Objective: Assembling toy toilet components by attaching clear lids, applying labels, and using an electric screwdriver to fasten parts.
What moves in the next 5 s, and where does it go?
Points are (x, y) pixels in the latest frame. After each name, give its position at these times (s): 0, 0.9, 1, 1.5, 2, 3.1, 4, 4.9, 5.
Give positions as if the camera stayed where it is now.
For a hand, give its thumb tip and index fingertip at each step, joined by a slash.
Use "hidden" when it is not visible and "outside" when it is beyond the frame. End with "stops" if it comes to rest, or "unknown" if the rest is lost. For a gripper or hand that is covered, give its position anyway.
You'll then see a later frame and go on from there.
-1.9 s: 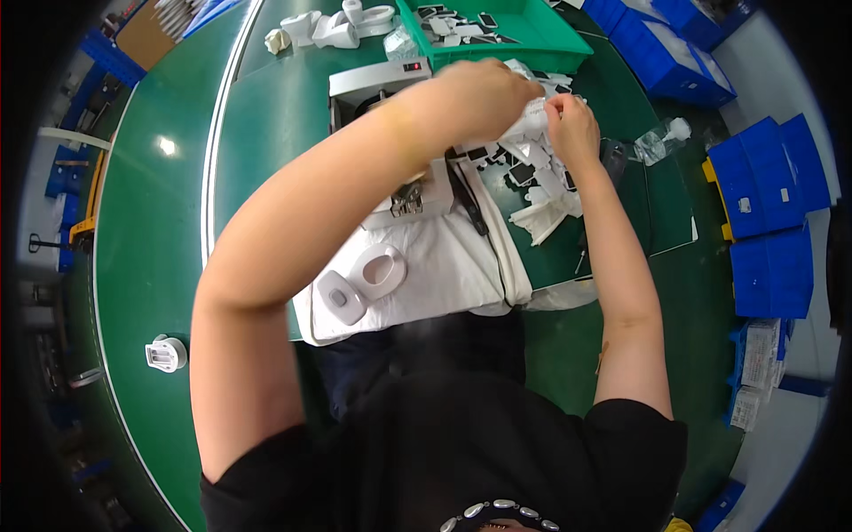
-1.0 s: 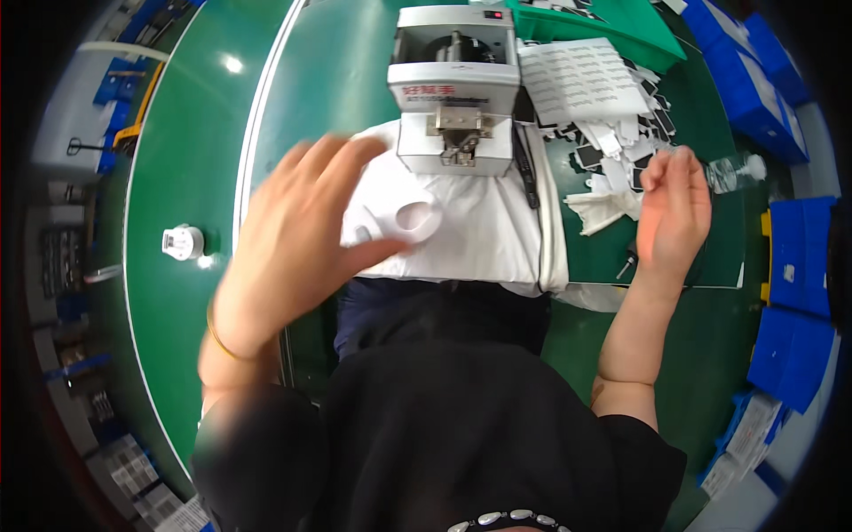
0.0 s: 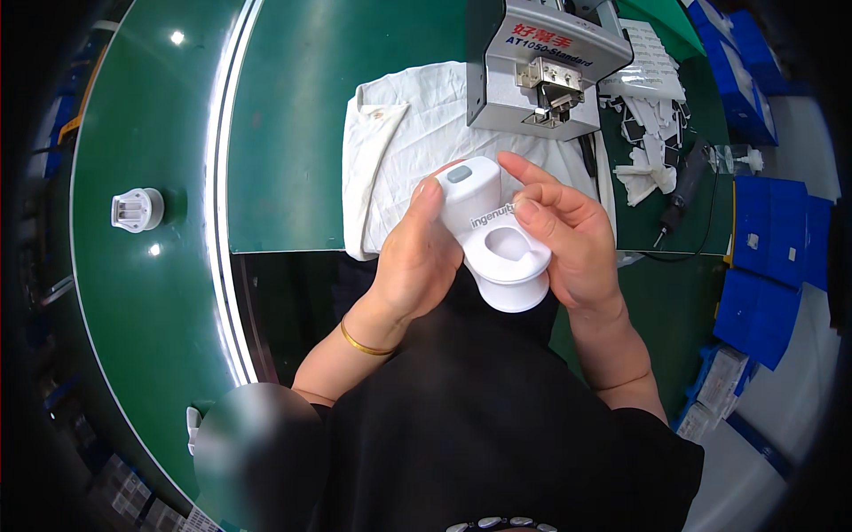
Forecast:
white toy toilet: (493, 235) (509, 243) (509, 242) (508, 243) (505, 243) (489, 250) (512, 287) (521, 297) (521, 298)
clear ingenuity logo label: (493, 217) (498, 225) (499, 224) (499, 225) (499, 227) (507, 261) (502, 259) (510, 264) (511, 265)
left hand: (432, 176)/(475, 164) (454, 189)/(495, 180) (454, 190)/(493, 179) (455, 192)/(490, 175) (454, 193)/(494, 176) (443, 206)/(477, 177) (449, 219)/(506, 204) (459, 228)/(511, 211) (460, 229)/(512, 211)
right hand: (525, 210)/(513, 204) (532, 232)/(522, 223) (531, 231)/(523, 223) (523, 244)/(528, 232) (521, 255)/(530, 242) (529, 279)/(536, 266) (532, 260)/(528, 255) (539, 265)/(532, 260) (539, 266)/(533, 261)

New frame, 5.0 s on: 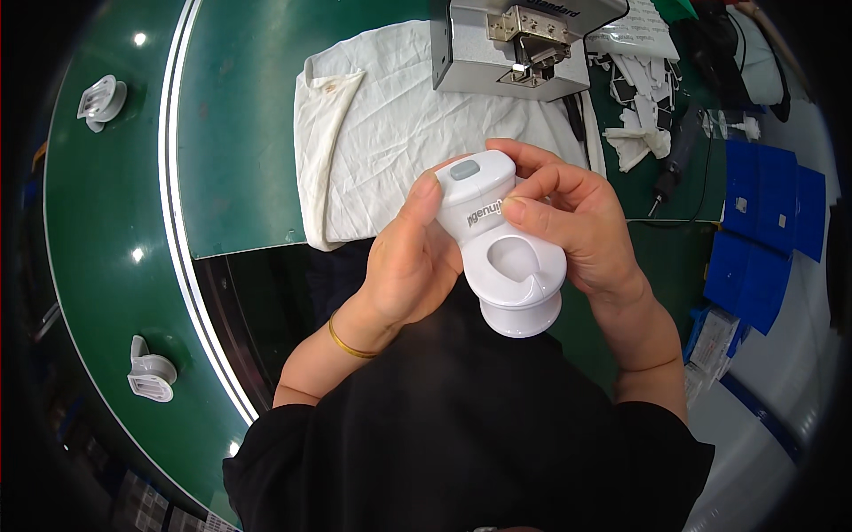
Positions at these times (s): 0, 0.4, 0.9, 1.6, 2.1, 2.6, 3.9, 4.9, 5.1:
white toy toilet: (498, 241) (495, 246) (480, 244) (469, 228) (479, 247) (477, 254) (468, 256) (466, 265) (465, 267)
clear ingenuity logo label: (486, 211) (483, 214) (487, 212) (500, 229) (471, 215) (469, 224) (455, 228) (454, 236) (453, 239)
left hand: (423, 171)/(484, 158) (418, 175)/(483, 163) (407, 175)/(463, 156) (395, 175)/(447, 153) (397, 177)/(467, 166) (402, 188)/(461, 173) (397, 190)/(453, 176) (410, 197)/(453, 191) (406, 201)/(454, 191)
right hand: (518, 210)/(511, 206) (515, 213)/(508, 210) (507, 211)/(506, 199) (523, 233)/(524, 223) (505, 216)/(495, 214) (500, 222)/(490, 218) (492, 226)/(481, 220) (486, 230)/(478, 230) (484, 232)/(479, 231)

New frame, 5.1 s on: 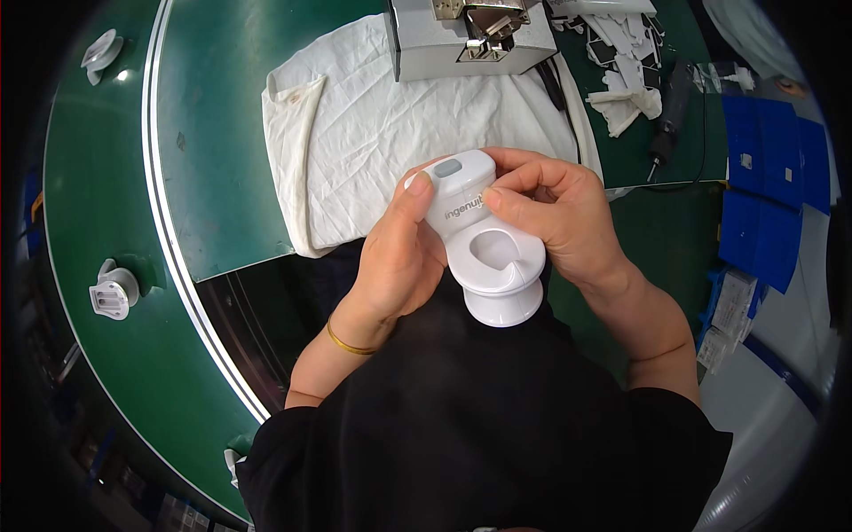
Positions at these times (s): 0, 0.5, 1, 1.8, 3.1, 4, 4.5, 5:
white toy toilet: (479, 234) (484, 235) (489, 250) (478, 253) (417, 206) (334, 238) (314, 225) (294, 231)
clear ingenuity logo label: (465, 207) (471, 208) (477, 220) (467, 225) hidden hidden (331, 186) (305, 180)
left hand: (414, 176)/(462, 160) (423, 172)/(470, 161) (428, 177)/(478, 171) (424, 187)/(467, 172) (367, 229)/(345, 139) (321, 247)/(275, 170) (294, 233)/(267, 163) (252, 235)/(248, 160)
right hand: (495, 198)/(490, 197) (502, 200)/(503, 197) (525, 197)/(525, 188) (496, 225)/(477, 164) (474, 167)/(445, 154) (354, 186)/(352, 199) (345, 189)/(341, 195) (340, 220)/(342, 203)

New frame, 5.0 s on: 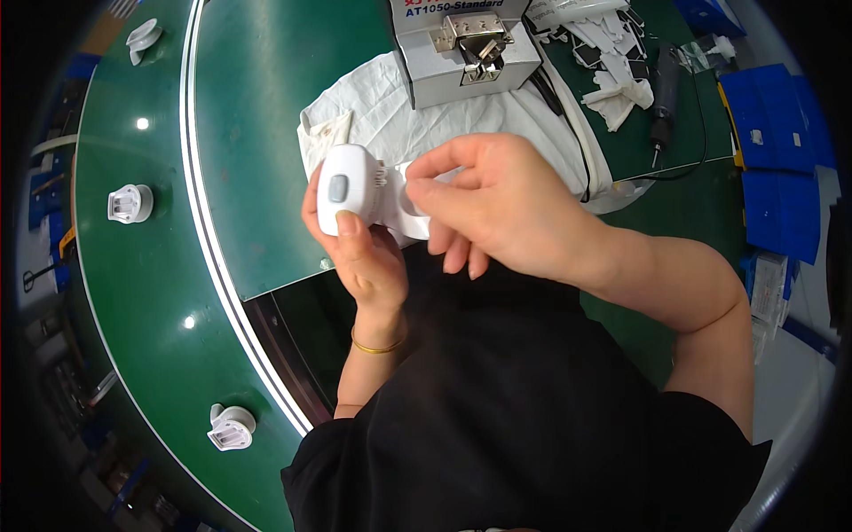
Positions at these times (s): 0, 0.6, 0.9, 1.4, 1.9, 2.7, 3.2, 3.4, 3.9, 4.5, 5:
white toy toilet: (377, 197) (400, 207) (412, 202) (419, 194) (424, 195) (436, 191) (297, 84) (340, 64) (375, 78) stops
clear ingenuity logo label: (381, 173) (400, 183) (402, 188) (412, 183) (415, 183) (436, 162) (457, 35) outside hidden hidden hidden
white toy toilet: (144, 37) (144, 37) (144, 37) (144, 37) (144, 37) (144, 37) (144, 37) (144, 37) (144, 37) (161, 27) (171, 21)
white toy toilet: (129, 203) (129, 203) (129, 203) (129, 203) (129, 203) (129, 203) (129, 203) (129, 203) (147, 119) (152, 30) (162, 43)
left hand: (337, 212)/(328, 163) (345, 210)/(339, 154) (340, 190)/(359, 146) (355, 180)/(370, 139) (357, 170)/(380, 134) (362, 163)/(390, 134) (274, 81)/(279, 58) (300, 46)/(309, 38) (164, 109)/(153, 111) (176, 25)/(182, 5) (185, 40)/(184, 38)
right hand: (416, 189)/(414, 188) (410, 176)/(415, 177) (430, 181)/(430, 172) (448, 181)/(443, 149) (448, 181)/(450, 171) (463, 155)/(466, 153) (487, 68)/(461, 36) outside outside unknown

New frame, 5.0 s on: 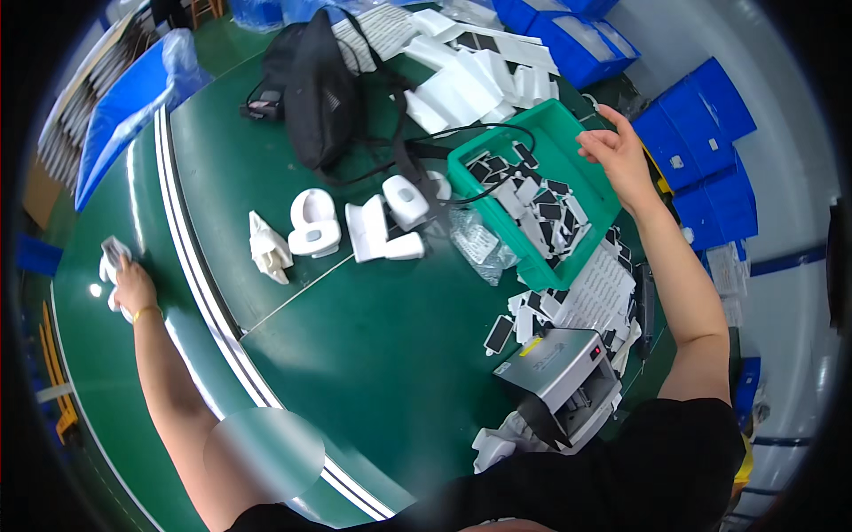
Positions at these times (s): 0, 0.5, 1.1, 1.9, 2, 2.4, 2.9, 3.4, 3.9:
clear ingenuity logo label: (590, 101) (619, 134) (566, 308) (583, 477) (593, 487) (612, 494) (629, 481) (646, 456) (653, 426)
white toy toilet: (116, 254) (252, 313) (495, 398) stops
white toy toilet: (117, 289) (227, 342) (455, 424) (481, 456) stops
left hand: (139, 270)/(135, 264) (246, 392)/(240, 349) (482, 460)/(490, 434) (568, 485)/(576, 479) (582, 493)/(587, 488) (603, 498)/(609, 502) (619, 482)/(627, 487) (642, 459)/(644, 452) (648, 433)/(648, 421)
right hand: (587, 137)/(599, 112) (617, 167)/(616, 143) (602, 300)/(574, 305) (601, 475)/(581, 474) (609, 484)/(591, 483) (622, 488)/(624, 482) (629, 480)/(639, 477) (649, 447)/(656, 460) (655, 426)/(661, 426)

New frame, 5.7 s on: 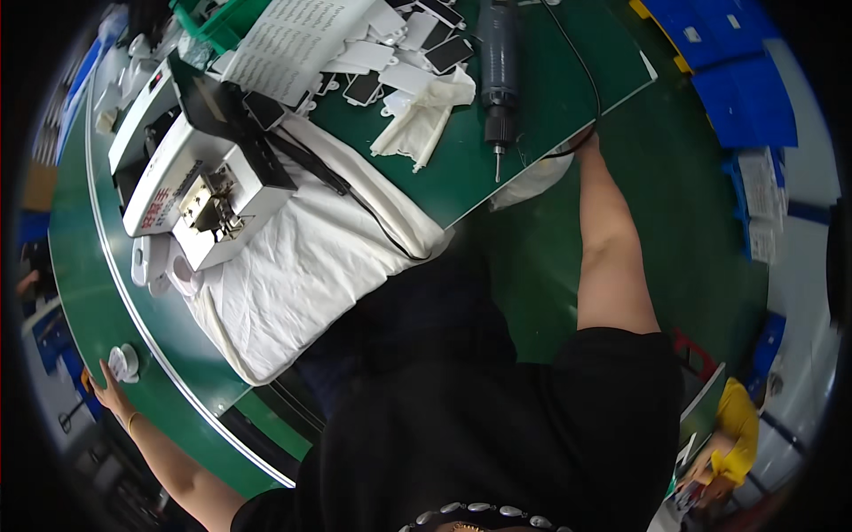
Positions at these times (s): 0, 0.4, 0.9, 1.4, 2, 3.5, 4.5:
white toy toilet: (124, 362) (117, 377) (174, 329) stops
white toy toilet: outside outside outside (241, 511) (223, 394) (275, 309) (282, 314)
white battery cover: hidden hidden hidden hidden hidden (269, 305) (291, 314)
left hand: (108, 358)/(96, 366) (107, 369)/(112, 365) (181, 327)/(154, 304) (258, 487)/(224, 489) (278, 436)/(215, 364) (328, 334)/(245, 263) (296, 327)/(250, 269)
right hand: (566, 126)/(569, 122) (579, 116)/(573, 120) (606, 83)/(595, 69) (265, 213)/(266, 220) (275, 402)/(224, 334) (280, 312)/(244, 292) (287, 300)/(262, 211)

